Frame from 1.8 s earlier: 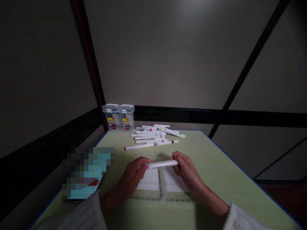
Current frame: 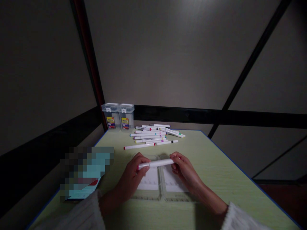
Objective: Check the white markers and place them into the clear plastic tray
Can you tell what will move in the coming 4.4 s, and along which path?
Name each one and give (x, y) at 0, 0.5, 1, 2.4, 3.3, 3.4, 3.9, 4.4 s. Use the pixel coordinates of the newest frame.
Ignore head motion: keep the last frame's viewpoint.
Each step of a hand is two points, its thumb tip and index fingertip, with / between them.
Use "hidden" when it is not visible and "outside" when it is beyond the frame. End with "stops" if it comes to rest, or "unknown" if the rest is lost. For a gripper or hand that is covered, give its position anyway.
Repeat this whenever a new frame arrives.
left hand: (148, 166)/(150, 166) (147, 164)/(148, 166) (145, 160)/(145, 164) (144, 157)/(144, 169) (145, 161)/(142, 177) (146, 162)/(143, 178) (149, 169)/(151, 165) (148, 173)/(152, 167)
right hand: (170, 155)/(174, 162) (170, 153)/(170, 161) (179, 147)/(171, 160) (175, 151)/(172, 158) (175, 150)/(174, 161) (175, 150)/(176, 162) (175, 150)/(178, 166) (175, 149)/(178, 164)

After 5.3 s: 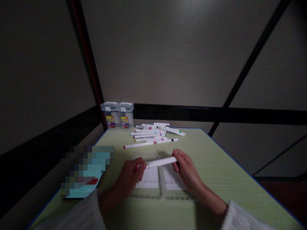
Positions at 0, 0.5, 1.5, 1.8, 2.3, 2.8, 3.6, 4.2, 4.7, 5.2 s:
white marker with pink ends: (158, 163) (157, 161) (159, 162) (158, 163) (158, 162) (158, 162) (159, 161) (160, 164) (154, 159) (147, 168)
left hand: (147, 163)/(142, 177) (149, 166)/(149, 168) (147, 167)/(150, 164) (148, 167)/(150, 166) (147, 164)/(145, 172) (142, 157)/(139, 177) (142, 155)/(139, 173) (151, 169)/(146, 179) (143, 152)/(139, 161) (133, 145)/(136, 150)
right hand: (173, 149)/(174, 162) (173, 153)/(175, 158) (171, 154)/(175, 160) (170, 153)/(175, 162) (170, 152)/(174, 162) (170, 152)/(174, 162) (168, 157)/(171, 161) (170, 154)/(173, 158) (166, 158)/(169, 163) (156, 190)/(148, 175)

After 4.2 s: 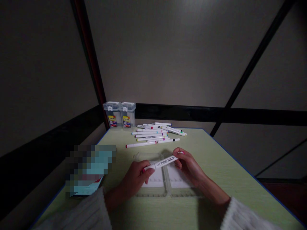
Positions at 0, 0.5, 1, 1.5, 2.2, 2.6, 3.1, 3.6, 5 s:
white marker with pink ends: (162, 163) (156, 158) (150, 167) (151, 173) (146, 174) stops
left hand: (153, 168)/(148, 178) (146, 151)/(142, 161) (136, 144)/(138, 150) (141, 149)/(142, 150) (146, 154)/(144, 148) (143, 158)/(144, 151) (144, 163)/(144, 152) (145, 162)/(144, 151) (145, 161)/(144, 149)
right hand: (173, 153)/(176, 157) (168, 158)/(172, 162) (159, 189)/(151, 174) (162, 200)/(153, 190) (148, 206)/(141, 187) (145, 205)/(140, 189) (145, 204)/(139, 191) (146, 203)/(139, 189) (145, 202)/(141, 186)

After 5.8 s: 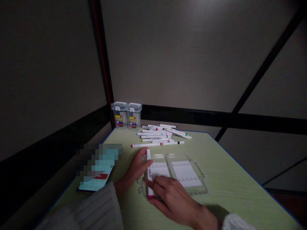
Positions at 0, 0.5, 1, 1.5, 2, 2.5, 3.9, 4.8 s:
white marker with pink ends: (150, 173) (150, 174) (150, 172) (154, 169) (157, 164) (171, 148) (202, 147) (205, 148)
left hand: (150, 161)/(149, 149) (151, 160)/(150, 150) (147, 152)/(146, 148) (144, 148)/(140, 148) (147, 149)/(142, 149) (147, 156)/(146, 152) (145, 161)/(148, 158) (145, 161)/(148, 158)
right hand: (150, 201)/(145, 186) (149, 201)/(145, 192) (152, 198)/(148, 194) (160, 183)/(158, 179) (163, 176)/(165, 178) (177, 157)/(180, 162) (204, 151)/(206, 154) (207, 152)/(210, 156)

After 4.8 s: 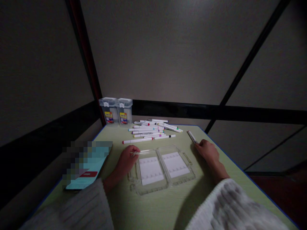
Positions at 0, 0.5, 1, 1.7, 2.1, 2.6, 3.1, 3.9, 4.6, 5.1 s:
white marker with pink ends: (194, 141) (201, 142) (202, 142) (202, 141) (202, 144) stops
white marker with red ends: (138, 141) (138, 141) (138, 141) (138, 141) (140, 141) (140, 143) (140, 146) (140, 146) (143, 140) (152, 147)
left hand: (136, 156)/(139, 153) (134, 155)/(138, 153) (133, 154)/(139, 150) (135, 149)/(138, 148) (134, 148)/(137, 143) (137, 148)/(138, 144) (130, 150)/(137, 147) (128, 152)/(135, 148) (134, 143)/(136, 140) (141, 148)/(143, 145)
right hand: (196, 144)/(199, 147) (203, 146)/(206, 148) (202, 145)/(206, 145) (192, 142)/(192, 141) (182, 144)/(181, 143) (180, 146)/(179, 145) (179, 147)/(178, 146) (179, 148)/(177, 148) (177, 147)/(175, 146) (167, 146)/(165, 143)

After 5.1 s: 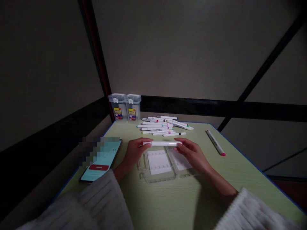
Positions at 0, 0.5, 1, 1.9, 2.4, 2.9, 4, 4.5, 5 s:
white marker with red ends: (162, 144) (161, 147) (164, 152) stops
left hand: (150, 144)/(153, 142) (145, 139)/(147, 145) (151, 146)/(154, 154) (150, 147)/(153, 158) (151, 147)/(153, 158) (153, 148)/(156, 152) (152, 150)/(156, 155) stops
right hand: (178, 143)/(175, 140) (174, 145)/(175, 155) (178, 143)/(179, 158) (177, 144)/(179, 157) (175, 145)/(178, 157) (175, 150)/(176, 154) stops

